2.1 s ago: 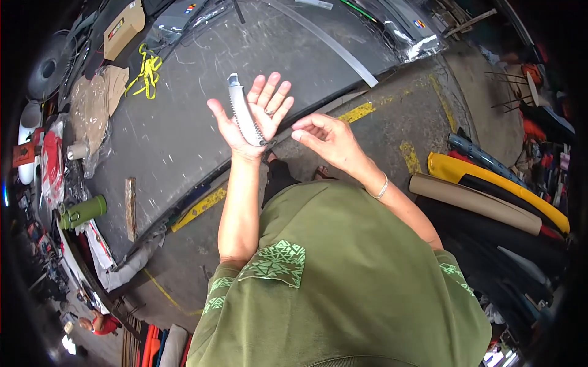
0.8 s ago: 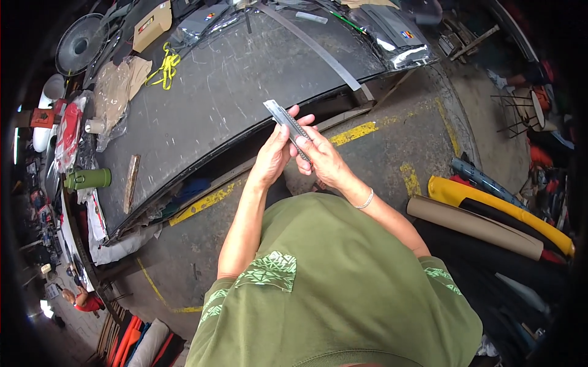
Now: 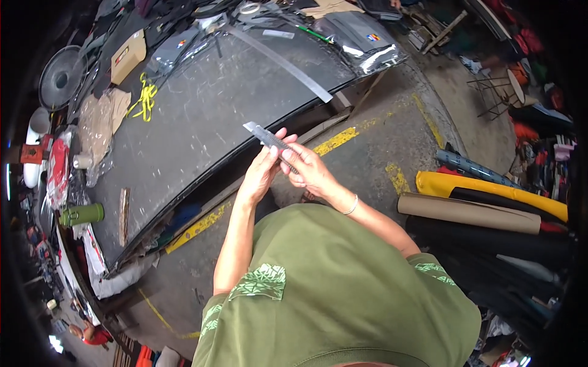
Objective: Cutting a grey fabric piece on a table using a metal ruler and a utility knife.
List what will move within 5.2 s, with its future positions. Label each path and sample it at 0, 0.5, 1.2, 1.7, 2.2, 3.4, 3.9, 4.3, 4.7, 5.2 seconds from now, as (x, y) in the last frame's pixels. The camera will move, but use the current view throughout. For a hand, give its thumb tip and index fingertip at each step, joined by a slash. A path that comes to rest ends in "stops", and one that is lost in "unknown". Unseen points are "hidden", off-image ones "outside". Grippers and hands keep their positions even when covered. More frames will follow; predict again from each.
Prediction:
silver utility knife: (272, 142) (276, 147) (298, 120) (290, 122) (285, 126) (288, 127) (288, 126) (289, 128) (287, 126) (282, 124)
grey fabric piece with colourful flag patch: (170, 52) (170, 52) (170, 52) (170, 52) (175, 47) (173, 52) (176, 48) (178, 50) (176, 51) (153, 36)
left hand: (277, 146)/(287, 131) (277, 144)/(289, 135) (203, 74)/(204, 71) (193, 53)/(190, 53) (194, 59)/(191, 55) (200, 46)/(199, 46) (204, 45)/(200, 46) (204, 46)/(203, 45) (194, 45)/(192, 40) (152, 43)/(153, 49)
right hand: (290, 152)/(281, 152) (281, 151)/(273, 155) (289, 129)/(297, 136) (279, 127)/(285, 135) (275, 130)/(283, 139) (277, 132)/(285, 140) (279, 131)/(286, 140) (279, 133)/(286, 140) (277, 131)/(285, 140) (273, 128)/(281, 136)

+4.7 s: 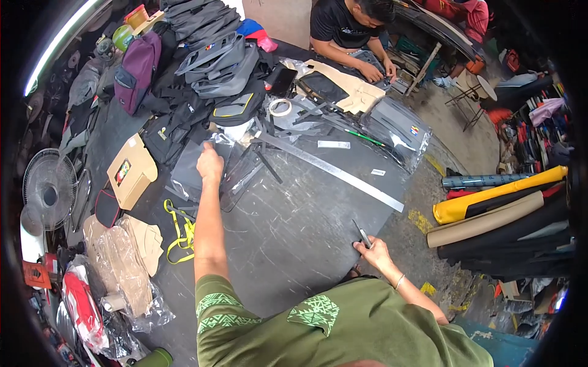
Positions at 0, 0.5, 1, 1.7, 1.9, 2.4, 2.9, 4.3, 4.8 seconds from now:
silver utility knife: (364, 237) (359, 236) (385, 208) (392, 198) (401, 204) (417, 210) (391, 203) (382, 235) (388, 243)
long metal ruler: (334, 171) (334, 171) (334, 171) (334, 171) (334, 171) (334, 171) (346, 185) (337, 209) (352, 224)
grey fabric piece with colourful flag patch: (197, 165) (163, 148) (299, 203) (339, 229) (330, 227) stops
left hand: (218, 156)/(213, 149) (166, 160)/(167, 165) (313, 228)/(312, 216) (355, 252)/(330, 233) (347, 248)/(319, 229) (353, 251)/(318, 229) (351, 252)/(315, 230) unknown
right hand: (358, 245)/(365, 249) (354, 244)/(360, 247) (383, 215)/(380, 214) (391, 203)/(391, 205) (399, 210)/(401, 213) (411, 212)/(415, 210) (389, 207)/(393, 210) (380, 238)/(383, 237) (386, 246)/(387, 243)

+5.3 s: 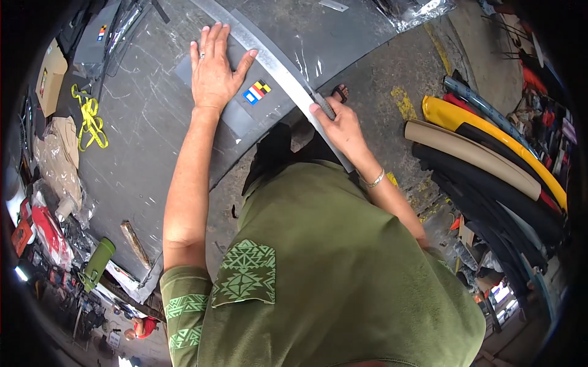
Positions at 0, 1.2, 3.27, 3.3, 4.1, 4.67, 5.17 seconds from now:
silver utility knife: (322, 104) (321, 91) stops
left hand: (260, 52)/(232, 26) (265, 63)/(233, 27) (268, 68)/(232, 30) (268, 68)/(231, 30) unknown
right hand: (315, 108)/(320, 108) (308, 96)/(309, 101) stops

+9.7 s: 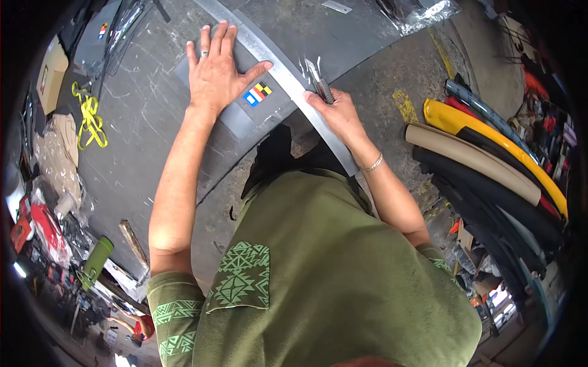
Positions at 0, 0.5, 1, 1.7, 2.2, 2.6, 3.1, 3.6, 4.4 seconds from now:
left hand: (272, 67)/(233, 25) (276, 86)/(242, 17) (263, 72)/(228, 27) (263, 73)/(228, 27) (264, 72)/(228, 27) (267, 72)/(231, 25) (266, 73)/(227, 28) unknown
right hand: (308, 96)/(312, 101) (304, 91)/(304, 94) stops

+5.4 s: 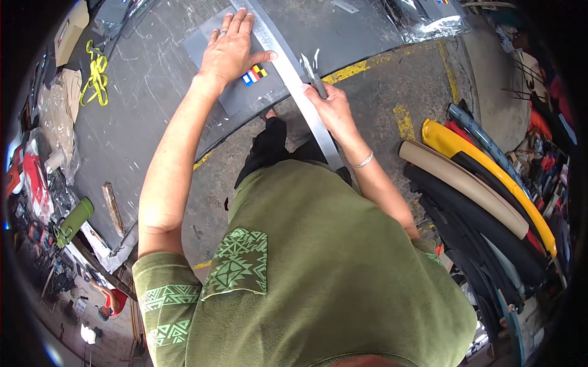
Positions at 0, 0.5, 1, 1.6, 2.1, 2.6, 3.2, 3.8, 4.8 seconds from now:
silver utility knife: (317, 81) (335, 72) (273, 28) (272, 28) (270, 29) (278, 40) (306, 72) (307, 79) hidden
right hand: (306, 87)/(308, 92) (326, 80)/(340, 67) (286, 43)/(279, 13) (286, 45)/(276, 14) (286, 43)/(276, 14) (293, 60)/(284, 28) (318, 94)/(309, 60) (322, 101)/(313, 70) outside

